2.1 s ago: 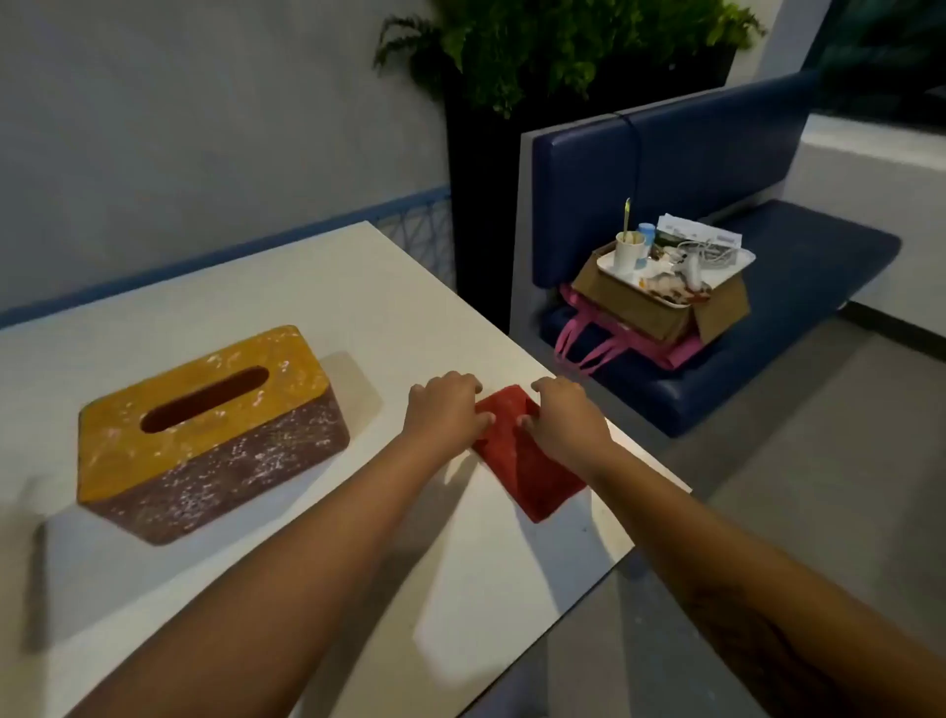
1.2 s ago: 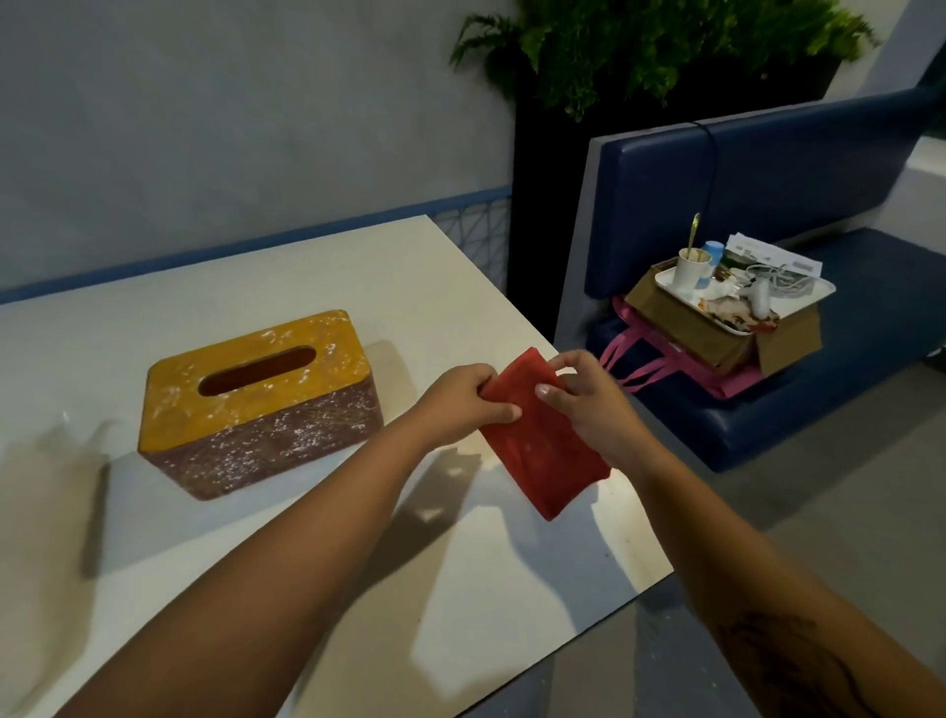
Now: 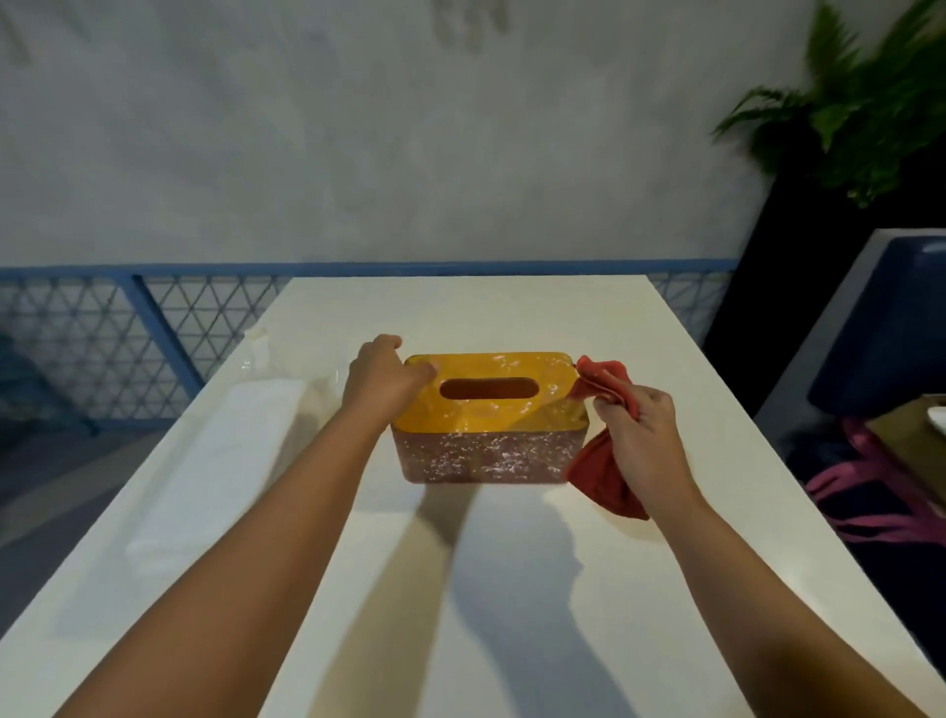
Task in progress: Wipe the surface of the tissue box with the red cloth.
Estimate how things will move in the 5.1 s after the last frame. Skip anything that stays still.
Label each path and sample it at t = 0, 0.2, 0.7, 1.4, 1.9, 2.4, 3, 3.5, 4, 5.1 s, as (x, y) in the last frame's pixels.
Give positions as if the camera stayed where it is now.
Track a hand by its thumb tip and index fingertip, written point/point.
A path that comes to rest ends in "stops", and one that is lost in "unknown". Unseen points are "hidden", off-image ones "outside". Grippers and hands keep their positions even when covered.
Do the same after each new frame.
red cloth: (603, 444) (598, 440) (562, 389) (550, 395) (599, 457) (569, 384) (545, 391) (505, 404) (498, 432) (436, 433)
left hand: (438, 362)/(399, 336) (445, 377)/(401, 356) (452, 383)/(414, 368) (449, 380)/(409, 360) (449, 380)/(409, 360) (451, 382)/(408, 362) (452, 385)/(416, 351) stops
right hand: (595, 401)/(583, 387) (587, 388)/(581, 397) (546, 336)/(545, 327) (557, 387)/(542, 371) (555, 416)/(539, 419) (554, 351)/(550, 346) (565, 388)/(555, 383) (519, 414)/(516, 406) (497, 392)/(476, 385) (439, 432)/(426, 409)

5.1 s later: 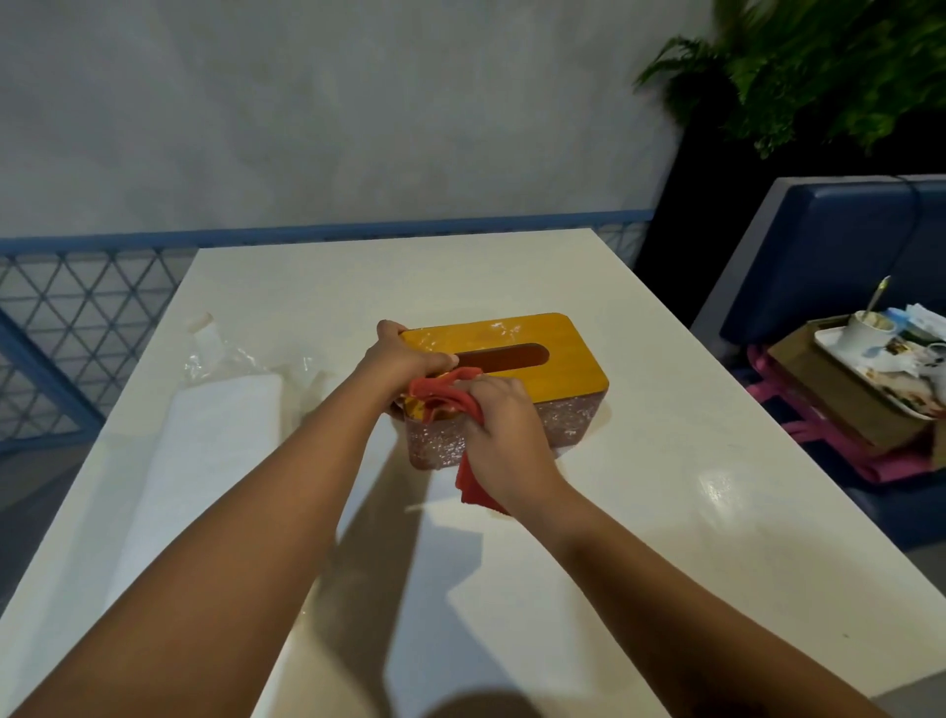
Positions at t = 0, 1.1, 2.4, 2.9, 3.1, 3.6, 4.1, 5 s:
red cloth: (461, 415) (528, 363) (497, 374) (475, 378) (462, 378) (458, 380) (460, 389) (482, 385)
brown tissue box with yellow lid: (510, 382) (491, 391) (502, 387) (502, 386) (502, 386) (504, 385) (503, 385) (495, 389)
left hand: (459, 356)/(405, 333) (457, 358)/(406, 333) (459, 356)/(407, 331) (395, 351)/(409, 346) (399, 359)/(408, 346) (396, 355)/(409, 348) (406, 339)/(405, 353) (405, 341)/(408, 351)
right hand: (467, 413)/(444, 390) (539, 312)/(527, 314) (496, 320)/(481, 317) (455, 318)/(448, 333) (438, 323)/(434, 339) (419, 333)/(417, 347) (414, 358)/(398, 359) (460, 350)/(445, 356)

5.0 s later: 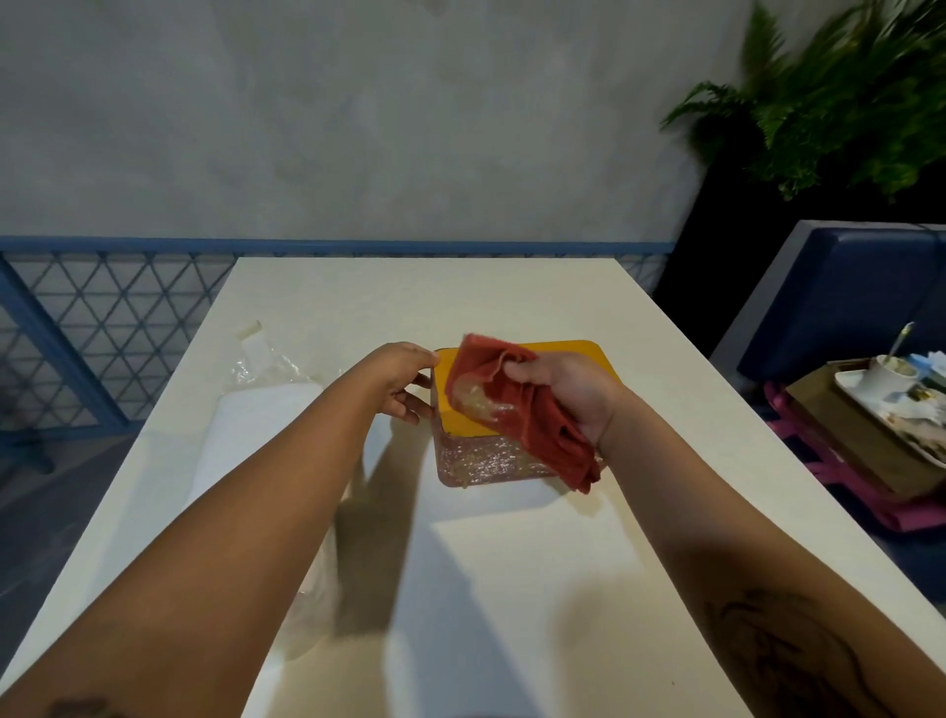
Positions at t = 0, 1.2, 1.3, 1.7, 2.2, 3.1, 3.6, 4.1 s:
red cloth: (517, 407) (475, 366) (477, 371) (490, 386) (529, 435) (658, 504) (648, 528) (641, 518)
brown tissue box with yellow lid: (525, 412) (531, 408) (532, 408) (538, 415) (533, 415) (538, 424) (546, 425) (560, 423)
left hand: (440, 359)/(441, 369) (416, 367)/(441, 366) (417, 365)/(441, 365) (434, 369)/(447, 371) (445, 362)/(452, 366) (502, 384)/(515, 381) (514, 390)/(523, 400) (519, 387)/(545, 400)
right hand: (499, 372)/(483, 377) (455, 332)/(450, 340) (456, 341)/(446, 347) (466, 358)/(455, 364) (497, 403)/(487, 411) (681, 463)/(664, 454) (675, 500)/(661, 496) (652, 519)/(656, 510)

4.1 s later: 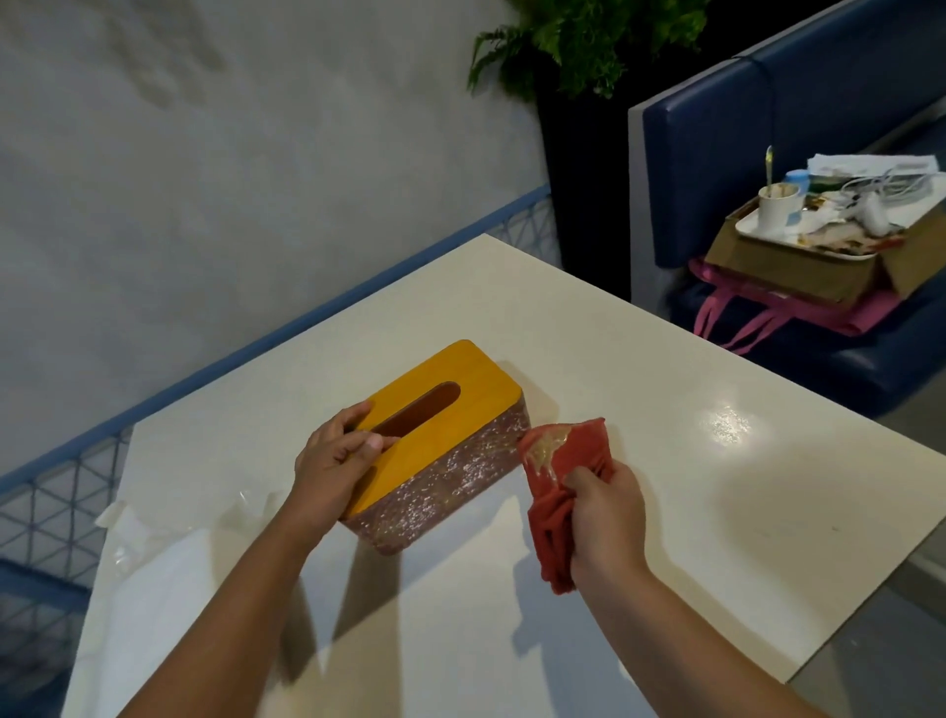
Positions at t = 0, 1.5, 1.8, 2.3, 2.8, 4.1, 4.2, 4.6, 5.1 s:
red cloth: (559, 489) (477, 487) (482, 523) (514, 482) (469, 497) (486, 502) (474, 511) (433, 540) (466, 548)
right hand: (570, 482)/(568, 474) (487, 499)/(483, 442) (496, 515)/(475, 478) (534, 468)/(511, 441) (482, 490)/(471, 442) (496, 492)/(488, 448) (484, 499)/(474, 456) (442, 521)/(433, 480) (474, 542)/(462, 497)

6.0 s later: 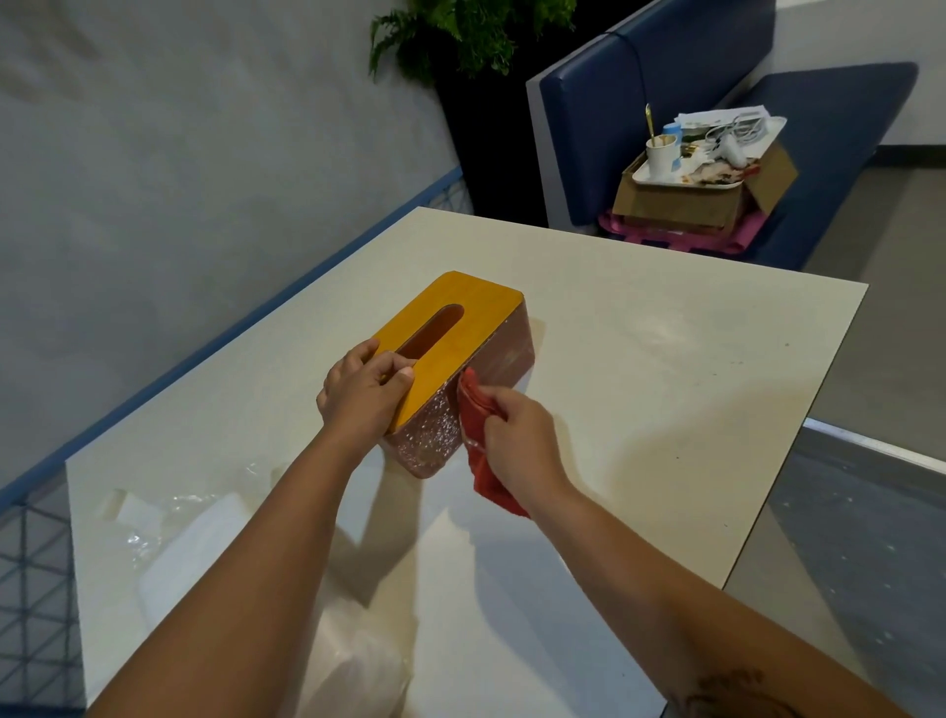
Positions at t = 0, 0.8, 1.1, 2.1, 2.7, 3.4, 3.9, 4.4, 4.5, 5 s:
red cloth: (479, 441) (551, 372) (548, 417) (515, 396) (481, 415) (565, 428) (533, 399) (493, 445) (499, 454) (537, 403)
right hand: (491, 413)/(458, 399) (554, 363)/(547, 350) (551, 428)/(535, 404) (518, 380)/(529, 374) (492, 403)/(489, 396) (568, 400)/(552, 377) (543, 373)/(516, 346) (501, 420)/(462, 401) (502, 437)/(464, 421) (538, 389)/(521, 381)

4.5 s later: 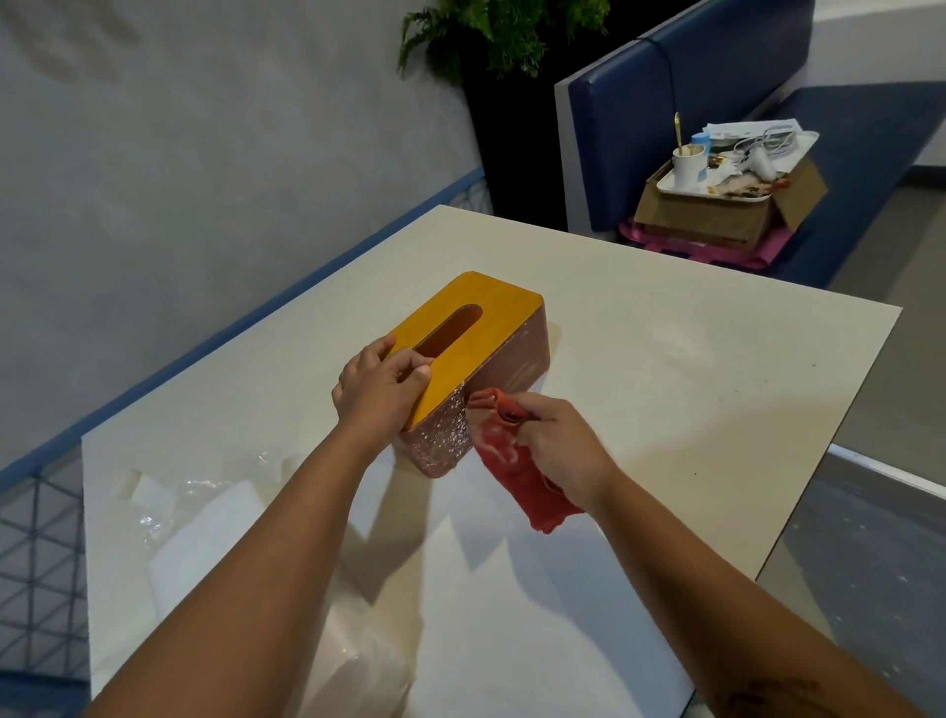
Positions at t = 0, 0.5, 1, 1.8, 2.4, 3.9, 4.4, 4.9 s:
red cloth: (513, 459) (554, 409) (494, 468) (488, 501) (486, 453) (554, 458) (547, 372) (485, 424)
right hand: (516, 442)/(480, 423) (555, 395)/(539, 386) (494, 433)/(478, 423) (500, 489)/(475, 447) (486, 401)/(465, 392) (571, 452)/(544, 423) (563, 369)/(554, 321) (490, 418)/(478, 378)

